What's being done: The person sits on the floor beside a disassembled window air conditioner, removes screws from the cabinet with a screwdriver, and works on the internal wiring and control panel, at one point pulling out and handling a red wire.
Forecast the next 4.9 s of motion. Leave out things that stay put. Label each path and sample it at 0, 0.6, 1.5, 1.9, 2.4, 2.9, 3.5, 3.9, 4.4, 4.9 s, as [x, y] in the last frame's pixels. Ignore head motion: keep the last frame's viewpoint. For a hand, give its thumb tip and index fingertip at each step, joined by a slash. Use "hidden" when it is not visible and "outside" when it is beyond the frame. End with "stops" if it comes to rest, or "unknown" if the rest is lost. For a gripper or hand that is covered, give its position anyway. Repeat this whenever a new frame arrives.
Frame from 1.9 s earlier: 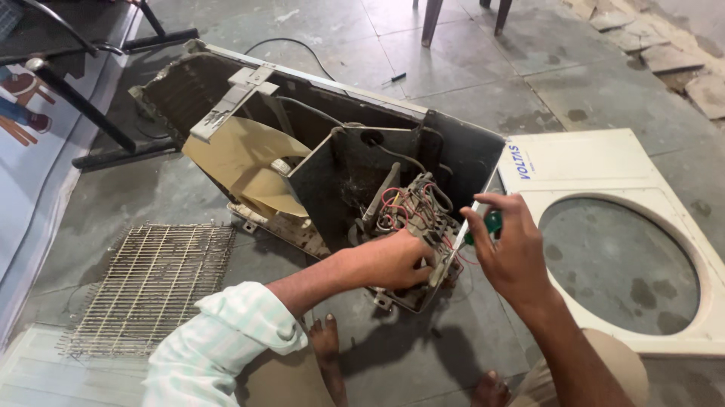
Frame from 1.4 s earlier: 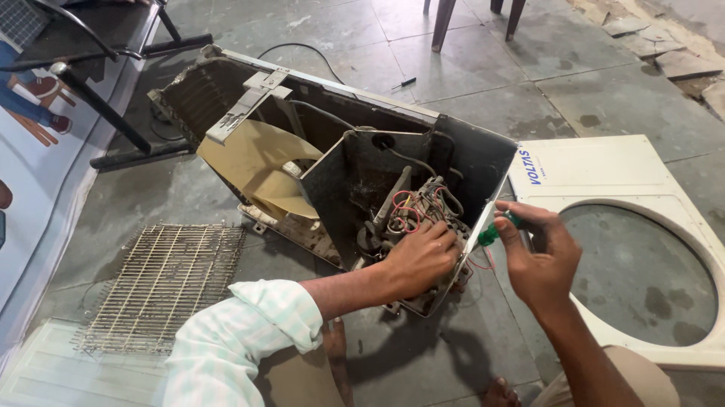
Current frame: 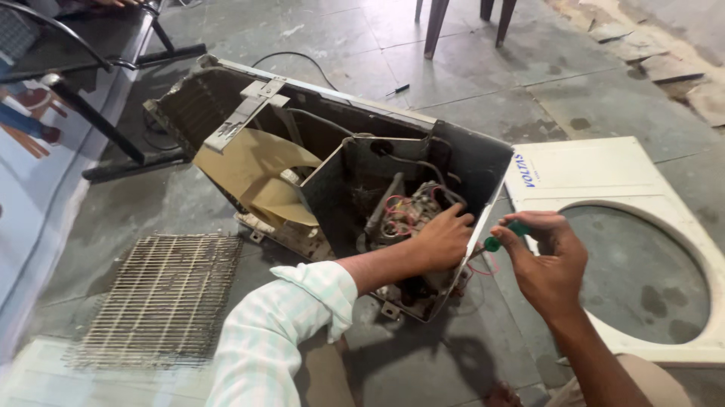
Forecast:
left hand: [469, 250]/[467, 244] [452, 281]/[459, 249] [457, 260]/[470, 243] [455, 275]/[467, 245] [457, 279]/[462, 248] [456, 282]/[465, 246] [455, 289]/[461, 250] [457, 279]/[458, 250] [454, 284]/[458, 251] [454, 287]/[464, 250]
right hand: [500, 229]/[519, 217] [491, 223]/[508, 206] [492, 234]/[502, 211] [493, 231]/[502, 207] [489, 235]/[500, 211] [492, 233]/[499, 213] [493, 230]/[492, 215] [494, 234]/[499, 217] [497, 229]/[505, 217] [508, 224]/[528, 211]

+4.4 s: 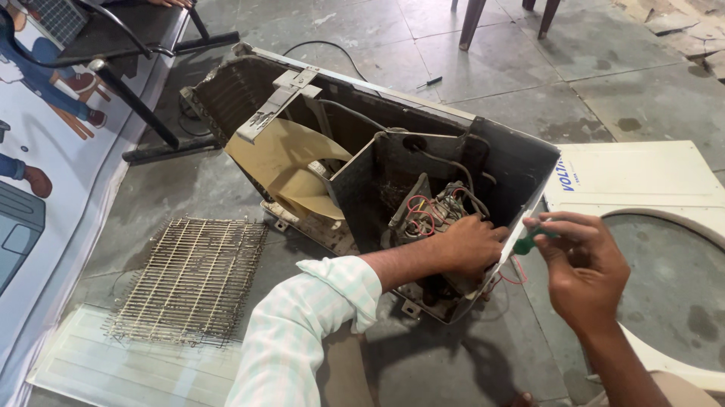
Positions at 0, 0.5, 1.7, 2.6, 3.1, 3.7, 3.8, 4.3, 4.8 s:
right hand: [539, 236]/[549, 224] [552, 232]/[577, 220] [548, 228]/[558, 217] [542, 230]/[560, 222] [551, 224]/[569, 212] [541, 239]/[556, 229] [536, 237]/[559, 228] [547, 234]/[570, 220] [545, 239]/[580, 229]

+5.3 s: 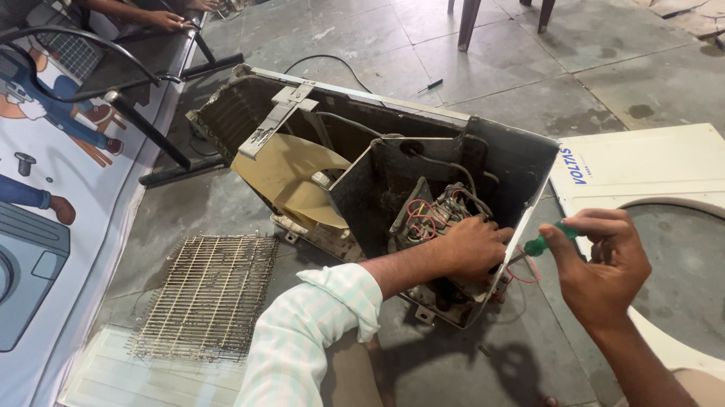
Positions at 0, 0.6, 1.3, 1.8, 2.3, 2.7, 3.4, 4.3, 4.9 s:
green-handled screwdriver: [540, 243] [538, 240] [540, 242] [537, 240] [537, 239] [537, 238] [591, 223] [650, 221] [569, 234]
metal control panel with wiring: [438, 225] [438, 226] [438, 226] [437, 224] [439, 224] [440, 225] [444, 227] [472, 247] [472, 247]
left hand: [498, 291]/[496, 255] [493, 290]/[494, 256] [494, 284]/[500, 254] [493, 282]/[491, 254] [496, 288]/[491, 253] [501, 288]/[494, 252] [506, 273]/[512, 244] [440, 376]/[426, 355] outside
right hand: [551, 232]/[572, 222] [560, 227]/[568, 218] [545, 235]/[565, 220] [540, 228]/[561, 206] [542, 228]/[553, 207] [544, 228]/[553, 206] [607, 213]/[644, 197] [686, 204]/outside [570, 225]/[605, 207]

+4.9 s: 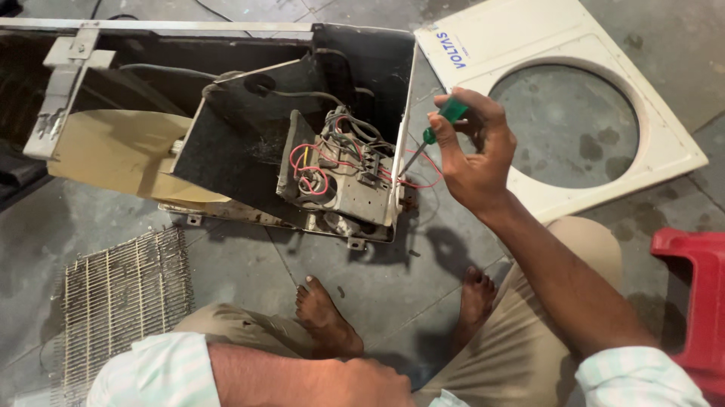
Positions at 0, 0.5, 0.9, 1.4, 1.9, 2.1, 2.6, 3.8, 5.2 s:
green-handled screwdriver: [435, 130] [423, 136] [422, 137] [412, 146] [412, 144] [412, 149] [411, 156] [416, 150] [425, 149]
metal control panel with wiring: [344, 175] [344, 175] [345, 174] [341, 172] [333, 172] stops
left hand: outside [355, 319]/[340, 319] [360, 213]/[355, 204] [363, 204]/[381, 168] [392, 176]/[389, 169] [404, 183]/[400, 173] [398, 182]/[397, 174] [405, 174]/[410, 167] [410, 173]/[415, 163]
right hand: [434, 120]/[457, 91] [417, 131]/[435, 103] [417, 132]/[435, 106] [400, 147]/[412, 120] [437, 115]/[419, 124] [428, 119]/[415, 138] [443, 126]/[428, 147] [445, 116]/[437, 122] [460, 88]/[450, 124]

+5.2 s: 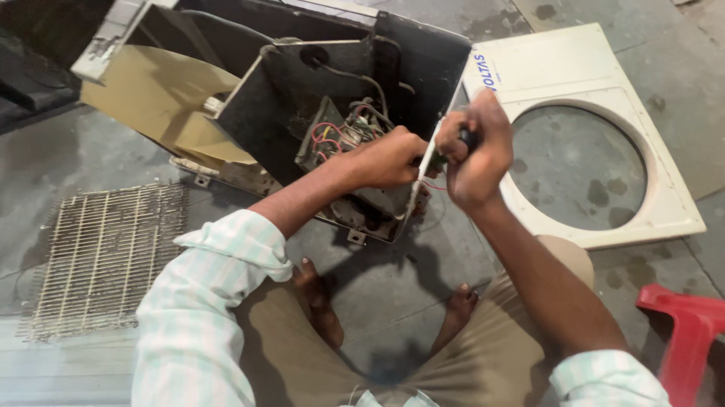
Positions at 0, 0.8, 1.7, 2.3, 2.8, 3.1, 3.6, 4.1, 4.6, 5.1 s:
metal control panel with wiring: [356, 153] [354, 159] [349, 164] [348, 165] [348, 168] [349, 164] [352, 165] [349, 170] stops
right hand: [499, 97]/[481, 132] [485, 106]/[485, 137] [469, 121]/[464, 131] [474, 112]/[468, 138] [467, 123]/[469, 135] [463, 105]/[472, 125] [458, 104]/[457, 136] [461, 93]/[466, 135] [477, 102]/[474, 140] [478, 129]/[475, 122]

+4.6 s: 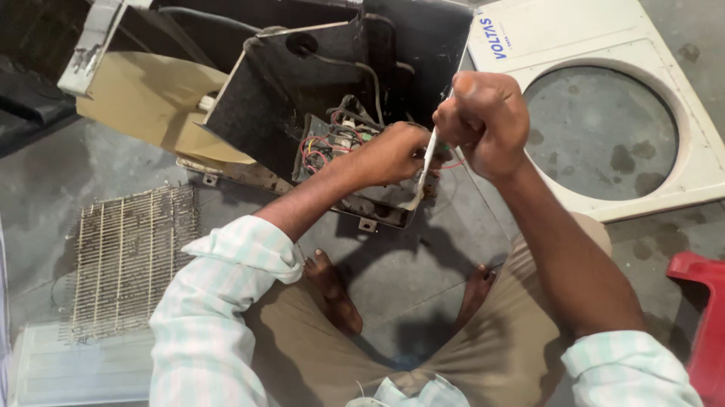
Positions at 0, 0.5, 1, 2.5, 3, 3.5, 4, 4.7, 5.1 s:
green-handled screwdriver: [445, 138] [455, 138] [459, 125] [457, 128] [457, 131] [459, 131] [462, 134] [462, 125] [463, 125]
left hand: [431, 164]/[441, 156] [435, 158]/[442, 147] [435, 161]/[446, 147] [437, 151]/[441, 138] [440, 155]/[441, 143] [437, 150]/[443, 142] [417, 175]/[415, 160] [424, 171]/[414, 159] [426, 173]/[418, 156]
right hand: [485, 79]/[484, 120] [487, 111]/[484, 101] [495, 110]/[495, 104] [472, 104]/[479, 95] [450, 104]/[480, 92] [451, 122]/[478, 96] [450, 121]/[481, 94] [477, 114]/[486, 85] [478, 113]/[481, 85]

